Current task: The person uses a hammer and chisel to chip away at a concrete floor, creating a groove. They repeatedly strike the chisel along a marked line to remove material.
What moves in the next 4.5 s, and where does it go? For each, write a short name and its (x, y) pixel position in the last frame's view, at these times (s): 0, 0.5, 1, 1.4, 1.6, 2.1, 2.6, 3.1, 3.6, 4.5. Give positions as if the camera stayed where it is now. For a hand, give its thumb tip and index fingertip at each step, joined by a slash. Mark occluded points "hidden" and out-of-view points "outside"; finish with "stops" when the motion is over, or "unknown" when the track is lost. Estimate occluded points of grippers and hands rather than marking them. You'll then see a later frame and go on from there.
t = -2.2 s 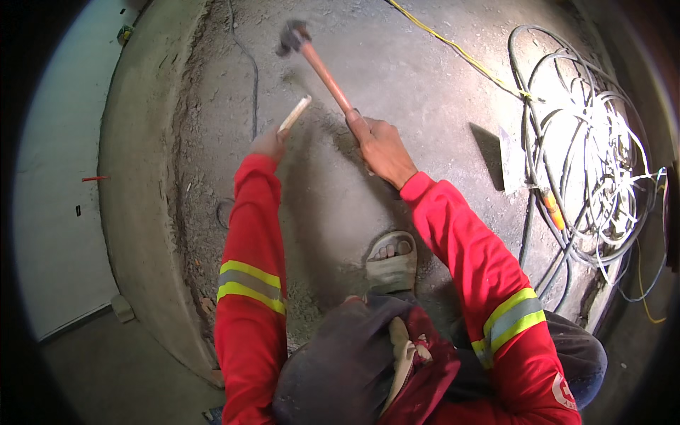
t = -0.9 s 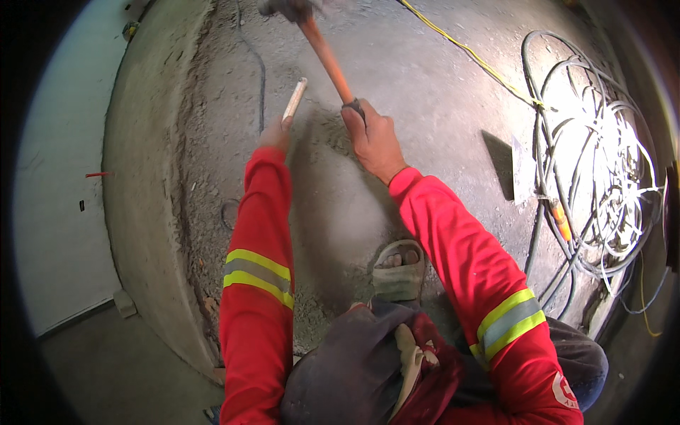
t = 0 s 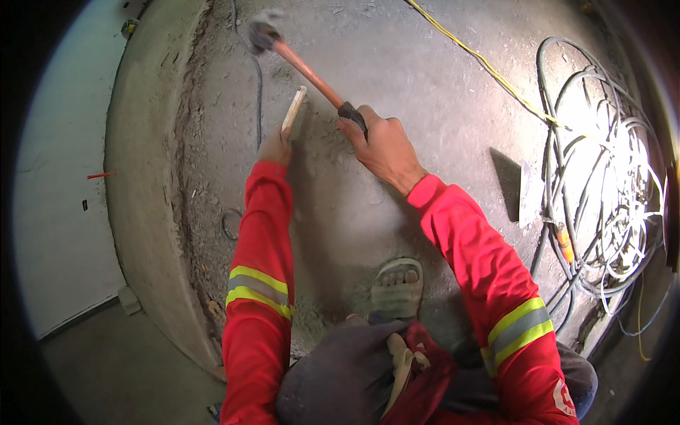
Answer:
claw hammer with orange handle: (320, 84) (328, 83) (320, 93) (322, 85) (318, 65) (324, 78) (329, 80) (312, 40) (325, 45) (330, 69)
pale stick-like chisel: (293, 110) (277, 102) (291, 105) (290, 99) (290, 97) (290, 90) (295, 90) (292, 73) stops
left hand: (286, 129)/(283, 133) (271, 120)/(267, 124) (286, 119)/(281, 123) (284, 111)/(280, 114) (283, 115)/(279, 119) (283, 105)/(280, 111) (290, 102)/(286, 106) (285, 93)/(285, 98) stops
right hand: (345, 129)/(361, 128) (348, 122)/(365, 130) (342, 124)/(360, 121) (340, 108)/(357, 110) (340, 103)/(359, 108) (342, 106)/(360, 110) (344, 104)/(359, 103) (324, 84)/(342, 84) (342, 78)/(360, 81) (344, 90)/(361, 91)

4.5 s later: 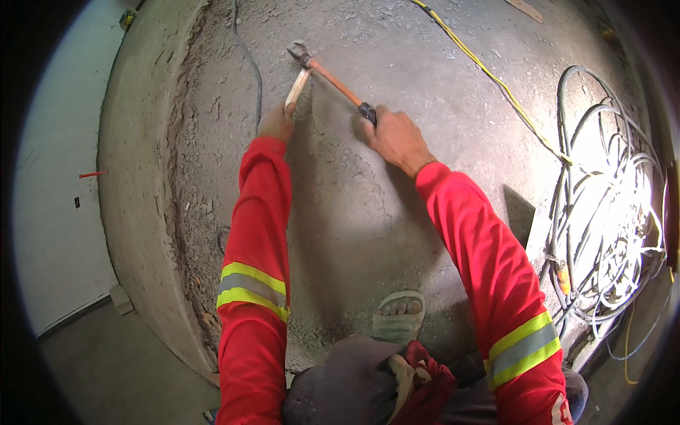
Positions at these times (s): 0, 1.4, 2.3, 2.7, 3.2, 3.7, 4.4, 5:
claw hammer with orange handle: (342, 88) (352, 27) (405, 85) (402, 62) (377, 47) (405, 69) (391, 72) (404, 83)
pale stick-like chisel: (297, 89) (308, 62) (290, 56) (320, 57) (319, 57) (313, 54) (320, 62) (304, 51)
left hand: (291, 103)/(286, 109) (299, 78)/(294, 87) (289, 70)/(278, 78) (312, 72)/(310, 76) (308, 71)/(302, 68) (300, 65)/(294, 64) (304, 79)/(299, 75) (293, 69)/(284, 70)
right hand: (357, 115)/(375, 116) (356, 79)/(370, 84) (404, 117)/(407, 137) (403, 114)/(416, 117) (383, 84)/(396, 95) (403, 104)/(408, 114) (393, 113)/(401, 120) (402, 126)/(406, 136)

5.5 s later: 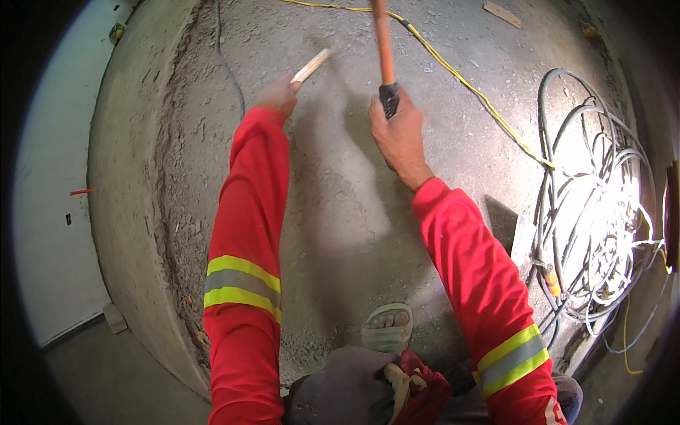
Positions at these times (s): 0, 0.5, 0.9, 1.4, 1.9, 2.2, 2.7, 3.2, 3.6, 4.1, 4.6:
claw hammer with orange handle: (386, 55) (398, 47) (389, 45) (386, 61) (383, 69) (387, 48) (381, 33) (379, 21) (394, 91) (398, 183) (404, 178)
pale stick-like chisel: (310, 67) (309, 71) (306, 72) (306, 70) (300, 62) (313, 61) (316, 59) (313, 53) (311, 59) (283, 81) (273, 97)
left hand: (297, 82)/(292, 81) (294, 87)/(291, 88) (291, 88)/(288, 83) (288, 88)/(284, 83) (287, 82)/(284, 78) (301, 80)/(297, 78) (300, 78)/(298, 77) (299, 71)/(296, 68) (298, 76)/(291, 74) (279, 102)/(275, 107) (269, 118)/(271, 125)
right hand: (372, 101)/(383, 106) (381, 101)/(388, 107) (383, 98)/(390, 100) (387, 111)/(392, 113) (388, 115)/(395, 116) (378, 90)/(383, 86) (370, 80)/(380, 79) (372, 71)/(382, 70) (399, 133)/(411, 131) (406, 227)/(419, 206) (411, 213)/(417, 211)

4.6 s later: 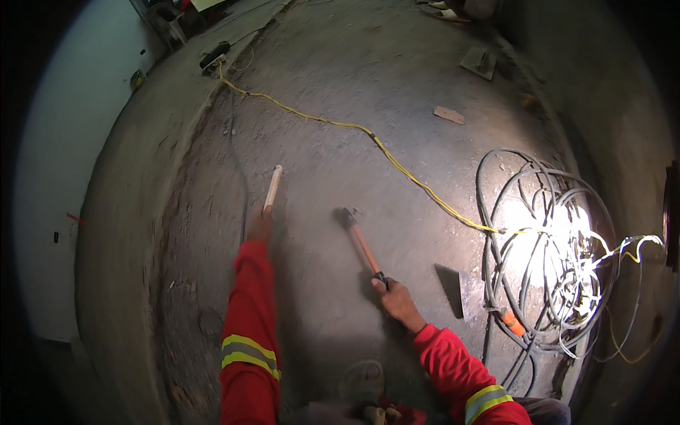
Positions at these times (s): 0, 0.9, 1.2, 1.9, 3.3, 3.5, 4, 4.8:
claw hammer with orange handle: (369, 256) (331, 171) (314, 188) (313, 165) (320, 193) (318, 164) (303, 173) (316, 202)
pale stick-like chisel: (272, 189) (280, 191) (279, 191) (281, 184) (284, 192) (280, 192) (279, 196) (281, 200)
right hand: (375, 281)/(381, 283) (330, 208)/(332, 222) (321, 202)/(330, 227) (320, 185)/(325, 209) (324, 206)/(333, 229) (325, 195)/(329, 216) (314, 203)/(321, 223) (320, 217)/(330, 232)

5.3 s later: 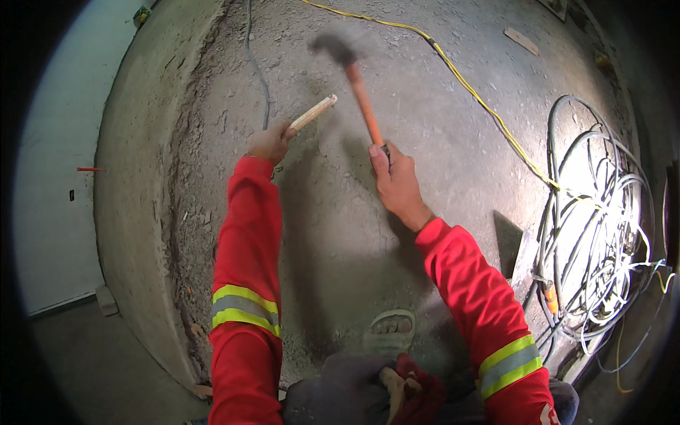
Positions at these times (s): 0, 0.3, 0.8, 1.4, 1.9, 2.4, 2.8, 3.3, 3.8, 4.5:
claw hammer with orange handle: (367, 109) (327, 80) (353, 88) (377, 108) (350, 122) (364, 139) (391, 105) (370, 115) (393, 110) (370, 160)
pale stick-like chisel: (311, 114) (310, 117) (311, 114) (301, 116) (309, 129) (305, 130) (313, 134) (312, 135) (313, 133) (313, 141)
left hand: (293, 132)/(289, 128) (294, 132)/(292, 128) (291, 130)/(291, 124) (282, 137)/(282, 134) (292, 150)/(289, 146) (287, 145)/(283, 140) (294, 151)/(291, 146) (292, 152)/(290, 148) (291, 149)/(291, 146) (291, 154)/(291, 152)
right hand: (365, 142)/(373, 156) (356, 125)/(361, 143) (373, 131)/(377, 158) (391, 139)/(395, 169) (368, 150)/(381, 178) (378, 164)/(389, 191) (391, 160)/(391, 182) (378, 167)/(381, 187) (384, 160)/(380, 182) (380, 175)/(385, 204)

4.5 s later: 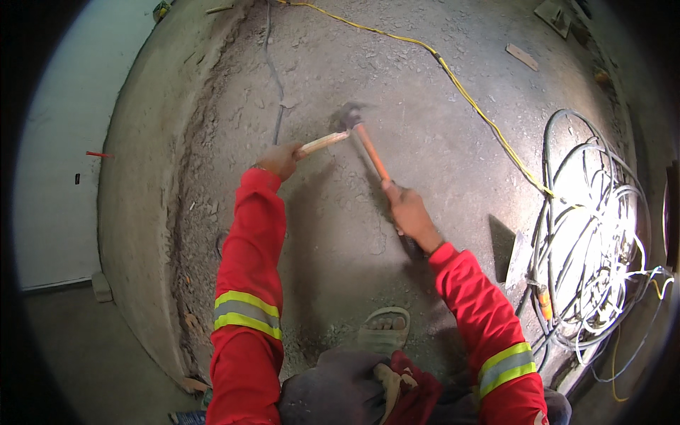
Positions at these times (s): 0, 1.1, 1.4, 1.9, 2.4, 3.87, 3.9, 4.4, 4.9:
claw hammer with orange handle: (375, 159) (373, 152) (379, 144) (399, 125) (392, 140) (419, 160) (409, 170) (423, 170) (430, 168)
pale stick-like chisel: (323, 142) (316, 145) (315, 147) (323, 148) (326, 152) (334, 155) stops
left hand: (301, 153)/(301, 151) (294, 157)/(293, 154) (294, 158)/(291, 155) (303, 166)/(300, 164) (307, 166)/(305, 161) (314, 167)/(309, 167) (313, 167)/(309, 166) (313, 165)/(311, 162) (312, 163)/(310, 158)
right hand: (384, 172)/(387, 201) (387, 175)/(393, 211) (376, 178)/(376, 199) (409, 180)/(408, 202) (403, 182)/(405, 209) (399, 205)/(407, 215) (398, 206)/(406, 216) (394, 207)/(399, 219) (391, 205)/(396, 220)

